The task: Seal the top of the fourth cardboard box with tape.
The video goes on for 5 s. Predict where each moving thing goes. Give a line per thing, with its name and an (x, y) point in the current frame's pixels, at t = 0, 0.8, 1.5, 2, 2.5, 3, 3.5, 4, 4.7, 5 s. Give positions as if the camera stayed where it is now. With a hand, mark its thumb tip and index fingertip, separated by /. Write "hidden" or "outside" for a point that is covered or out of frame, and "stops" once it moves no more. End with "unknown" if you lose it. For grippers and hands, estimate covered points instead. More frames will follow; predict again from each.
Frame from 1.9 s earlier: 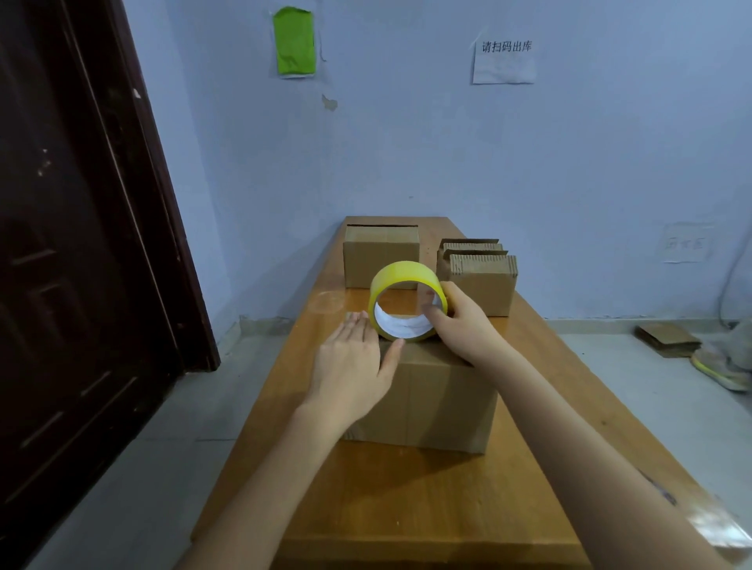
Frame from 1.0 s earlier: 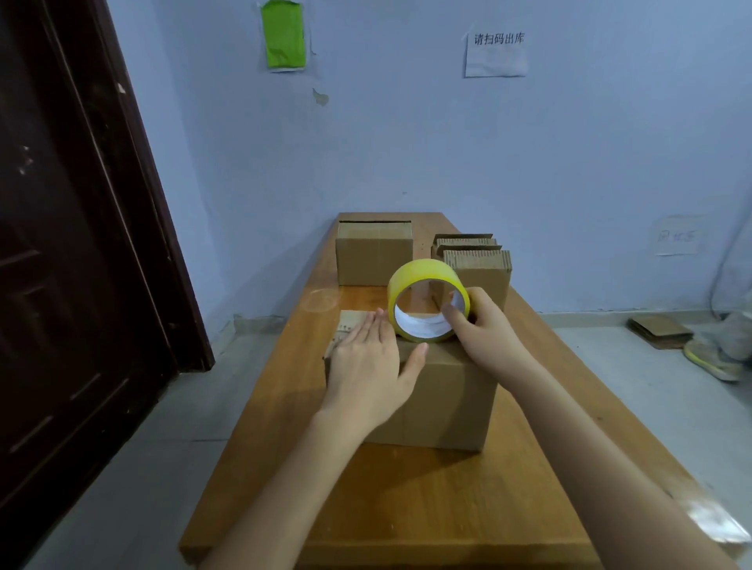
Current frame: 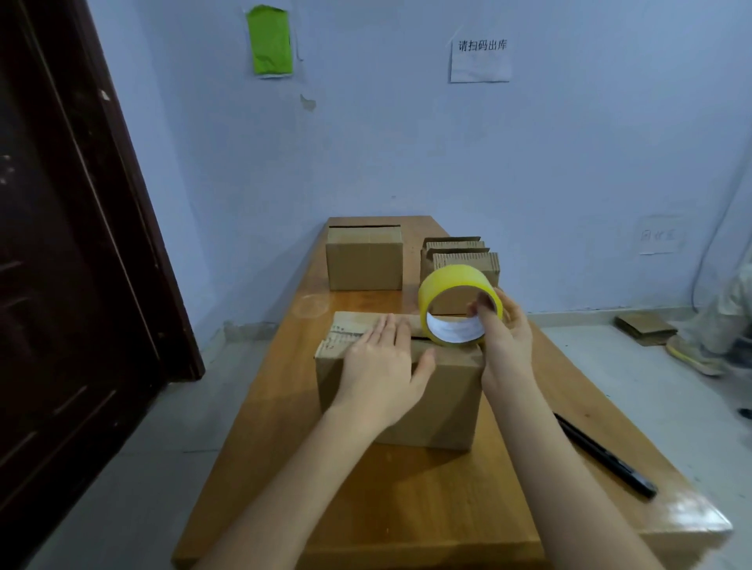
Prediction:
yellow tape roll: (459, 306) (416, 304) (424, 304) (440, 304) (447, 304) (442, 304) (472, 331) (474, 337) (511, 360) (530, 391)
closed cardboard box: (399, 383) (359, 388) (362, 386) (361, 387) (361, 385) (361, 386) (357, 386) (357, 382) (364, 376) (358, 378)
left hand: (431, 350)/(402, 310) (407, 346)/(371, 303) (422, 354)/(385, 310) (427, 352)/(390, 309) (449, 342)/(400, 296) (456, 374)/(407, 308) (464, 374)/(434, 300) (461, 367)/(440, 299) (471, 369)/(455, 300) (469, 367)/(447, 297)
right hand: (478, 298)/(487, 287) (435, 302)/(429, 309) (439, 301)/(439, 304) (450, 308)/(442, 309) (453, 313)/(450, 310) (455, 313)/(443, 307) (471, 346)/(467, 333) (477, 322)/(479, 321) (516, 328)/(517, 345) (501, 353)/(518, 365)

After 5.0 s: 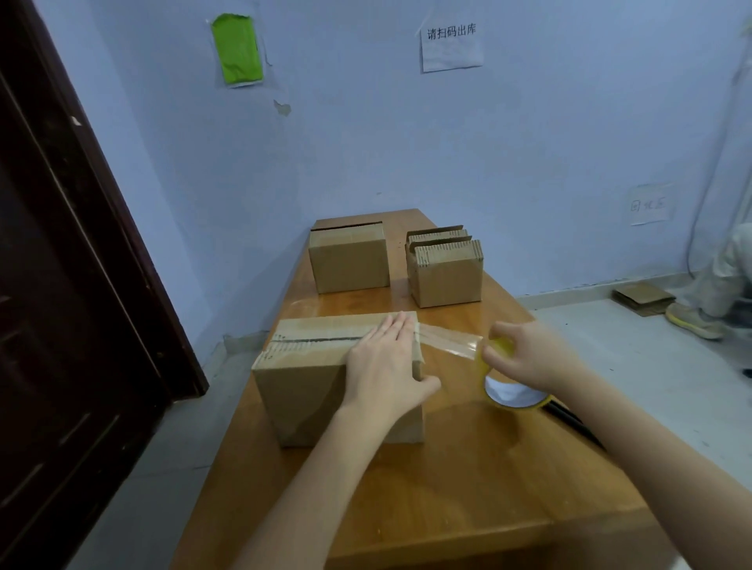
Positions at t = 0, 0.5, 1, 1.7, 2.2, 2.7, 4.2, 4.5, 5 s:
yellow tape roll: (515, 376) (510, 389) (500, 384) stops
black utility knife: (573, 423) (573, 423) (573, 423) (573, 423) (563, 413) (562, 350) (454, 392) (464, 387) (552, 352)
left hand: (449, 359)/(421, 291) (448, 365)/(414, 294) (425, 367)/(415, 298) (436, 384)/(414, 299) (442, 391)/(411, 298) (428, 376)/(416, 316) (424, 380)/(409, 313) stops
right hand: (483, 341)/(503, 351) (465, 324)/(466, 302) (420, 337)/(415, 322) (437, 318)/(432, 304) (567, 407)/(581, 415) (559, 343)/(565, 347) (456, 381)/(441, 384) (479, 381)/(465, 406) (557, 352)/(543, 348)

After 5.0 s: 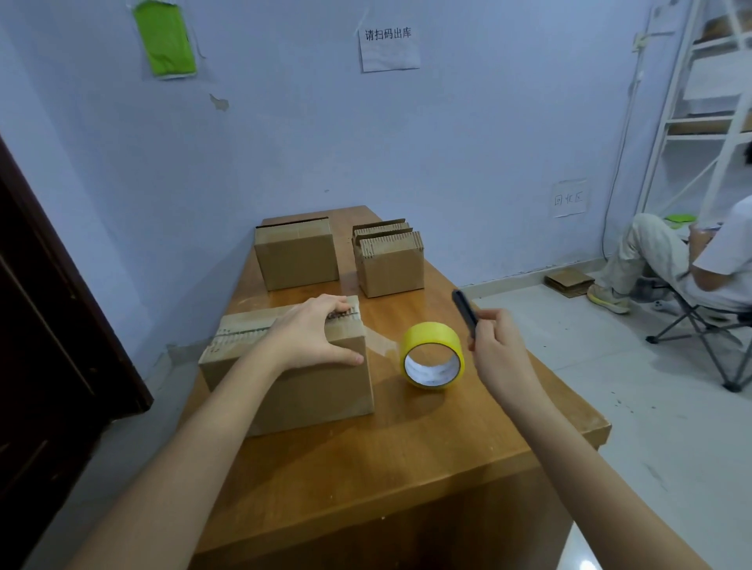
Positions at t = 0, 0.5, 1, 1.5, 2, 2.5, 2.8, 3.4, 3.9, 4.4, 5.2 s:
yellow tape roll: (431, 355) (431, 355) (431, 355) (431, 358) (434, 386) (448, 413) (445, 403) (437, 382) stops
black utility knife: (469, 317) (505, 357) (500, 387) stops
left hand: (368, 355)/(352, 301) (369, 353)/(352, 298) (369, 352)/(353, 296) (370, 353)/(354, 298) (370, 352)/(354, 300) (370, 352)/(354, 300) (370, 352)/(354, 299) (367, 350)/(349, 287) (346, 340)/(341, 290) (237, 389)/(230, 326) (314, 373)/(290, 347)
right hand: (478, 321)/(468, 319) (505, 367)/(514, 362) (491, 340)/(499, 323) (392, 333)/(391, 342) (403, 341)/(407, 344) (428, 353)/(428, 358) (436, 343)/(439, 352) (412, 360)/(408, 314) (320, 304)/(325, 287) (323, 312)/(327, 295) (408, 323)/(420, 323)

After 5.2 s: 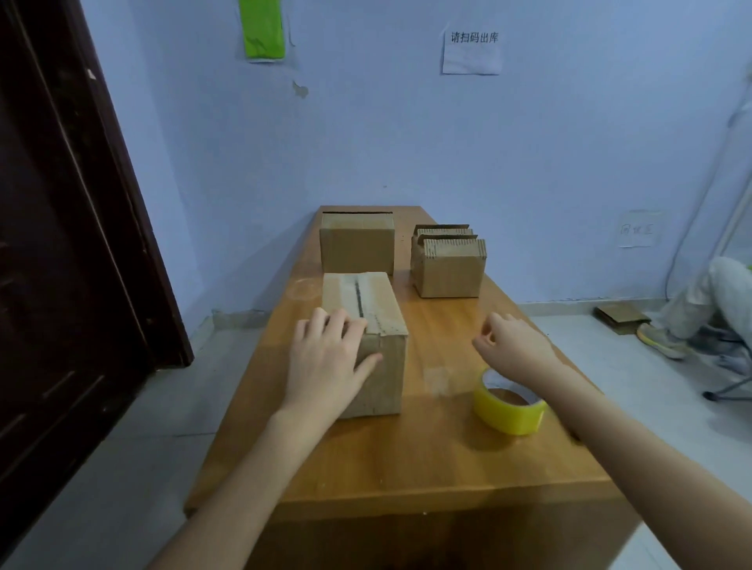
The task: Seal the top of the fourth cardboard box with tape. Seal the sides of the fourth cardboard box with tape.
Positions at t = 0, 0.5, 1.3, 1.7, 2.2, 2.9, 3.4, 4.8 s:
yellow tape roll: (510, 402) (511, 405) (556, 348) (514, 337) (468, 318) (465, 336) (468, 333) (467, 349)
left hand: (380, 360)/(359, 332) (477, 366)/(476, 338) (481, 314)/(472, 321) (401, 266)/(398, 282) (318, 259)/(321, 294) (298, 286)/(302, 325) (318, 295)/(318, 329) (323, 327)/(320, 304)
right hand: (473, 329)/(483, 332) (469, 389)/(489, 372) (536, 349)/(555, 355) (507, 284)/(533, 321) (428, 265)/(477, 294) (400, 284)/(462, 302) (399, 311)/(461, 307) (397, 317)/(449, 321)

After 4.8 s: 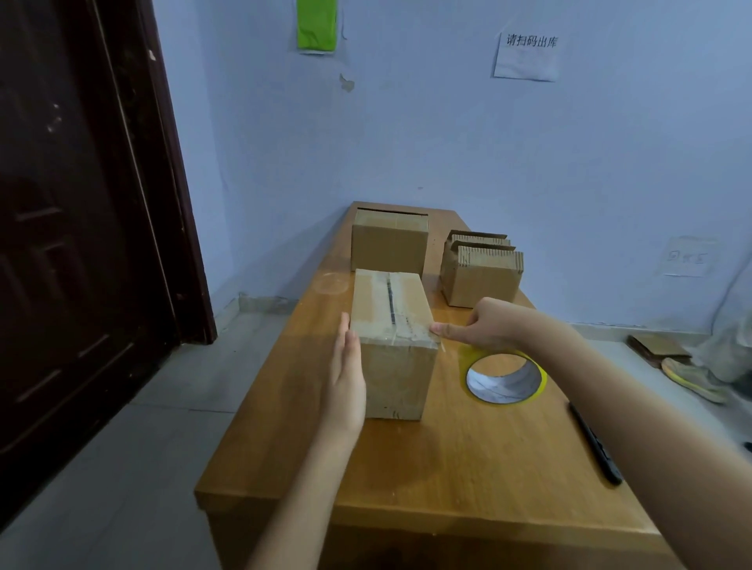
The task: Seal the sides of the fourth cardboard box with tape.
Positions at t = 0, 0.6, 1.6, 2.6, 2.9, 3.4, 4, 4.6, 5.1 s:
yellow tape roll: (503, 370) (502, 373) (466, 396) (530, 418) (524, 410) (519, 403) stops
left hand: (352, 327)/(349, 303) (366, 374)/(341, 335) (432, 349)/(445, 305) (437, 338)/(442, 301) (427, 351)/(436, 302) (414, 353)/(431, 310) (408, 354)/(430, 309) (404, 356)/(428, 312) (430, 351)/(432, 313)
right hand: (427, 325)/(482, 336) (427, 323)/(480, 343) (425, 327)/(465, 361) (502, 344)/(527, 381) (488, 345)/(512, 376) (426, 343)/(423, 315) (410, 355)/(432, 319) (400, 344)/(426, 311) (582, 415)/(604, 437)

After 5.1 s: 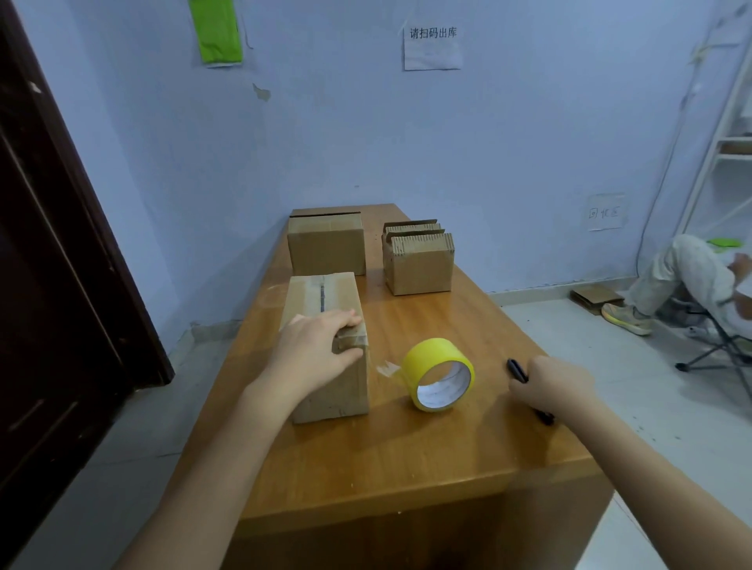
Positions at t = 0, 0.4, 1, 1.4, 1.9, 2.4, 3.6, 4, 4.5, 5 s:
yellow tape roll: (437, 375) (437, 375) (437, 375) (437, 375) (437, 375) (437, 375) (437, 375) (437, 375) (443, 381) (468, 390)
black utility knife: (530, 391) (509, 340) (399, 348) (393, 359) (371, 414) (405, 402) (512, 395) (512, 395) (512, 395) hidden
right hand: (515, 370)/(535, 386) (508, 347)/(521, 342) (401, 346)/(395, 352) (393, 358)/(379, 355) (377, 406)/(355, 393) (417, 381)/(387, 367) (513, 380)/(524, 365) (379, 336)/(384, 343) (392, 360)/(404, 373) (454, 344)/(460, 355)

